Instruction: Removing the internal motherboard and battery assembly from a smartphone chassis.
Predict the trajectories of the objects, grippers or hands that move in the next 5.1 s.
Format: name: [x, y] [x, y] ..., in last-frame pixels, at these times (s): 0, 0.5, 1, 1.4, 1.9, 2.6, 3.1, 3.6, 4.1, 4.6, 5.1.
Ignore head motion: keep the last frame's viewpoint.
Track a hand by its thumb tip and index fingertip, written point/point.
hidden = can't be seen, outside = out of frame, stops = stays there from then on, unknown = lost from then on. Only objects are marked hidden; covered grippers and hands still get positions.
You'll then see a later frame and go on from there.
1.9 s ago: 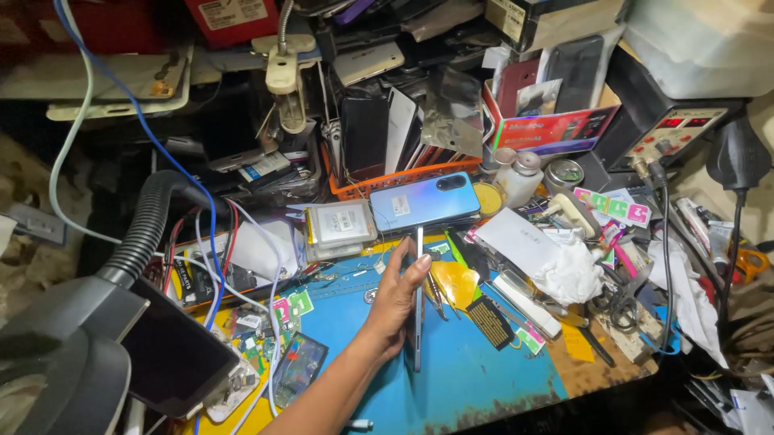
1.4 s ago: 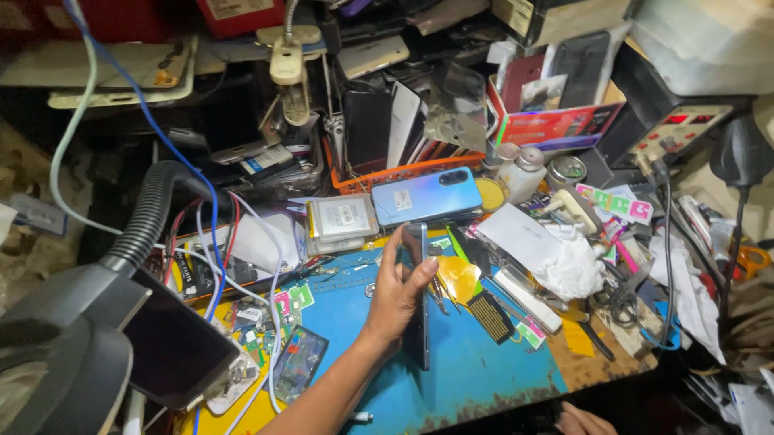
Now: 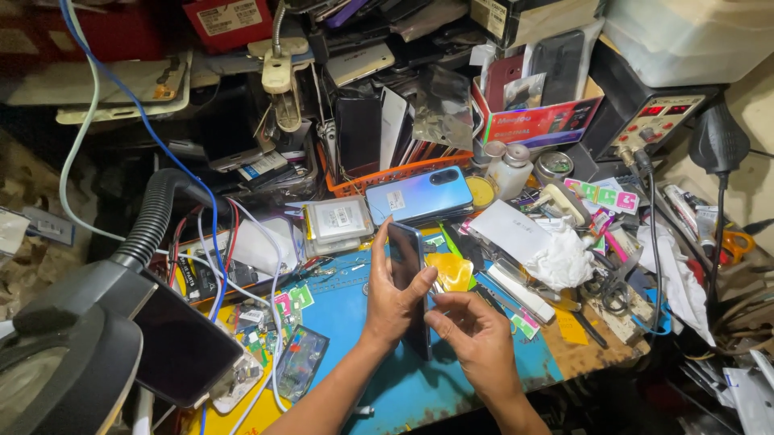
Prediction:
smartphone with black screen and exposed back: [410, 290] [403, 280] [438, 291] [457, 333] [460, 330] [462, 330] [477, 283] [418, 302] stops
left hand: [432, 270]/[390, 221] [426, 271]/[377, 223] [461, 326]/[431, 242] [474, 358]/[490, 297] [469, 360]/[515, 320] [474, 351]/[517, 316] [412, 263]/[393, 240] [416, 261]/[398, 232] [422, 268]/[396, 229] [434, 279]/[391, 230] [422, 271]/[397, 229]
right hand: [430, 317]/[435, 302] [425, 319]/[427, 309] [636, 406]/[643, 397] [683, 392]/[703, 400] [674, 389]/[680, 390] [517, 397]/[539, 364] [497, 339]/[543, 325] [470, 321]/[466, 306] [441, 306]/[447, 275] [444, 307]/[449, 287] [459, 309]/[460, 301]

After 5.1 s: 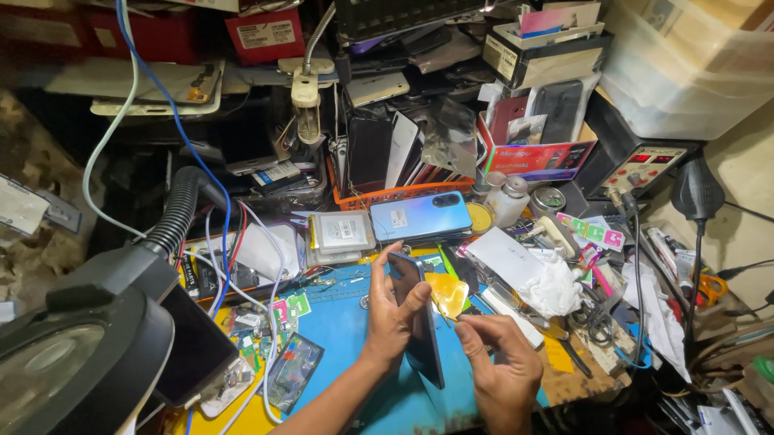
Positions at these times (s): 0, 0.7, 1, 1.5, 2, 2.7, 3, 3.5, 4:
smartphone with black screen and exposed back: [417, 319] [455, 327] [460, 310] [411, 320] [422, 345] [424, 347] [426, 348] [430, 353] [436, 358]
left hand: [428, 286]/[402, 245] [471, 341]/[436, 269] [436, 288]/[387, 239] [416, 270]/[406, 247] [458, 305]/[446, 277] [460, 310]/[452, 278] [466, 315]/[457, 284] [464, 305]/[460, 293] [466, 307]/[466, 298]
right hand: [459, 327]/[461, 319] [461, 339]/[462, 304] [501, 323]/[501, 318] [425, 392]/[429, 364] [443, 389]/[431, 387] [438, 395]/[433, 394] [440, 389]/[437, 393] [461, 364]/[451, 361] [495, 306]/[477, 304]

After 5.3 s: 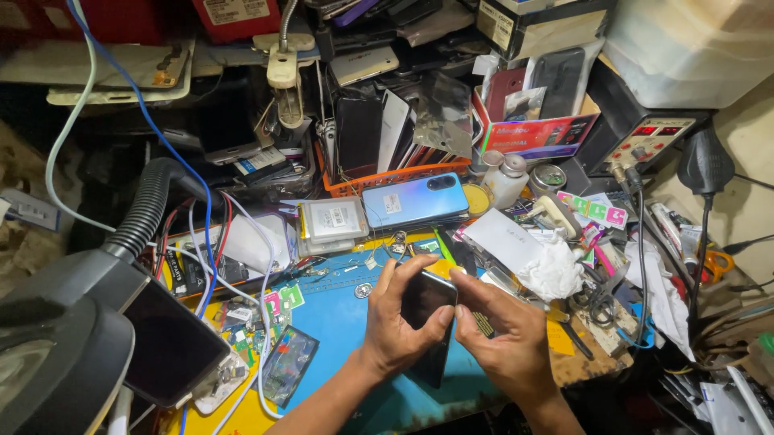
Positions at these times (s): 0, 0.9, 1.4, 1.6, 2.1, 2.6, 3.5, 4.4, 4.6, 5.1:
smartphone with black screen and exposed back: [431, 321] [430, 312] [433, 326] [433, 325] [443, 330] [443, 352] [455, 287] [399, 296] [399, 296] [398, 289]
left hand: [449, 310]/[434, 258] [460, 329]/[419, 265] [470, 349]/[458, 265] [477, 358]/[463, 272] [491, 369]/[491, 285] [484, 384]/[508, 313] [412, 265]/[360, 223] [410, 260]/[363, 220] [412, 263]/[364, 222] [418, 267]/[368, 224]
right hand: [460, 311]/[457, 274] [470, 328]/[465, 314] [475, 337]/[461, 292] [479, 332]/[454, 294] [490, 332]/[478, 330] [498, 347]/[487, 353] [504, 312]/[506, 292] [439, 346]/[427, 313] [441, 345]/[430, 312] [435, 333]/[427, 307]

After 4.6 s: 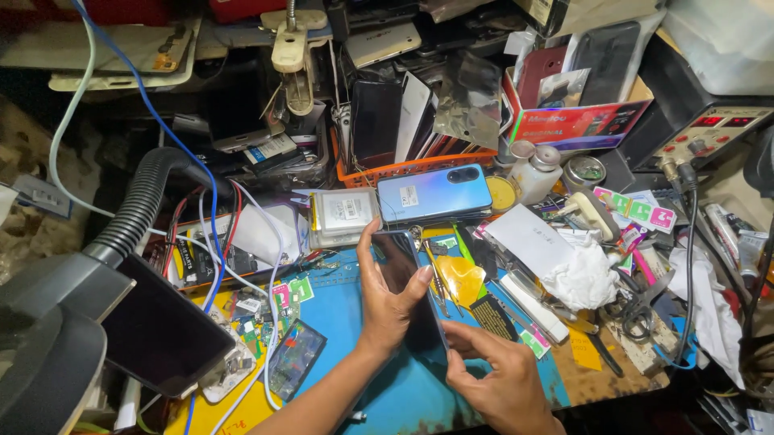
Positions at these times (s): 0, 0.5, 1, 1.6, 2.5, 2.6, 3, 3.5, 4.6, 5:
smartphone with black screen and exposed back: [411, 302] [411, 295] [416, 299] [422, 301] [424, 308] [425, 308] [422, 309] [421, 316] [446, 305] [445, 304]
left hand: [426, 270]/[377, 220] [433, 275]/[381, 222] [424, 276]/[389, 226] [428, 281]/[400, 228] [435, 289]/[404, 233] [434, 287]/[403, 234] [435, 290]/[401, 235] [418, 272]/[412, 225] [473, 332]/[427, 223] [470, 326]/[428, 222]
right hand: [455, 357]/[444, 321] [449, 344]/[441, 316] [449, 331]/[440, 308] [452, 319]/[442, 292] [453, 314]/[448, 298] [451, 314]/[445, 294] [452, 315]/[445, 297] [447, 306]/[443, 279] [476, 310]/[466, 264] [476, 315]/[475, 264]

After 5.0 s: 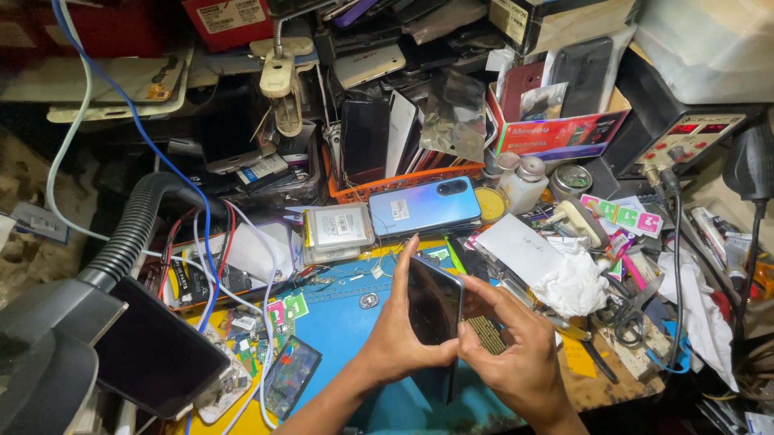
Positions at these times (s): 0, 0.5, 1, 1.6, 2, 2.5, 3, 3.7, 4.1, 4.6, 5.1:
smartphone with black screen and exposed back: [435, 317] [436, 317] [437, 317] [448, 323] [458, 333] [462, 329] [474, 321] [472, 333] [470, 347] [403, 296] [415, 303]
left hand: [460, 337]/[417, 236] [462, 338]/[419, 241] [463, 344]/[421, 242] [458, 361]/[441, 262] [457, 369]/[453, 272] [471, 366]/[461, 276] [480, 359]/[465, 270] [464, 360]/[476, 285] [468, 365]/[490, 308] [390, 269]/[439, 250] [394, 264]/[450, 285]
right hand: [467, 327]/[463, 276] [471, 314]/[461, 272] [475, 307]/[466, 287] [492, 331]/[481, 316] [504, 344]/[479, 325] [492, 324]/[468, 293] [505, 312]/[491, 283] [514, 328]/[491, 296] [514, 322]/[500, 321] [457, 300]/[452, 274] [432, 317]/[447, 268]

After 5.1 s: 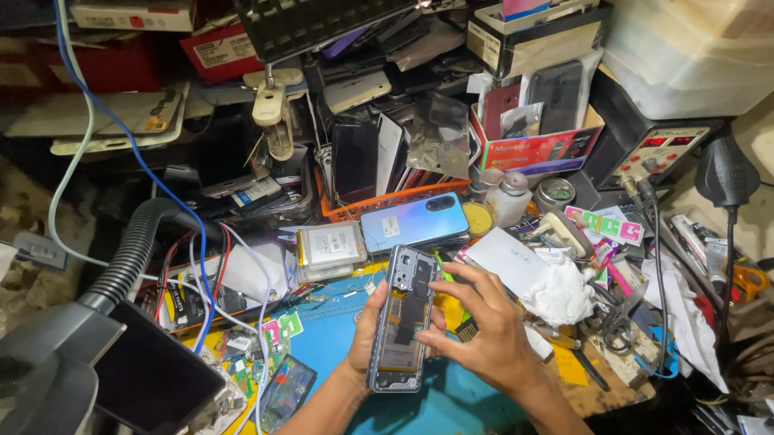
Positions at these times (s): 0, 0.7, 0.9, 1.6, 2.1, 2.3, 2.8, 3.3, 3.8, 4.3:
smartphone with black screen and exposed back: [404, 320] [408, 324] [411, 323] [406, 317] [411, 323] [411, 323] [412, 324] [414, 328] stops
left hand: [384, 282]/[438, 301] [392, 284]/[449, 293] [392, 284]/[452, 301] [395, 282]/[435, 290] [402, 288]/[446, 293] [401, 287]/[448, 297] [407, 290]/[448, 313] [412, 293]/[454, 320] [408, 290]/[456, 317] [414, 295]/[460, 324]
right hand: [421, 334]/[433, 285] [445, 304]/[438, 297] [448, 301]/[440, 294] [423, 346]/[422, 310] [429, 303]/[427, 299] [429, 300]/[422, 297] [433, 305]/[433, 303] [434, 308]/[435, 306] [430, 306]/[430, 303] [434, 309]/[437, 309]

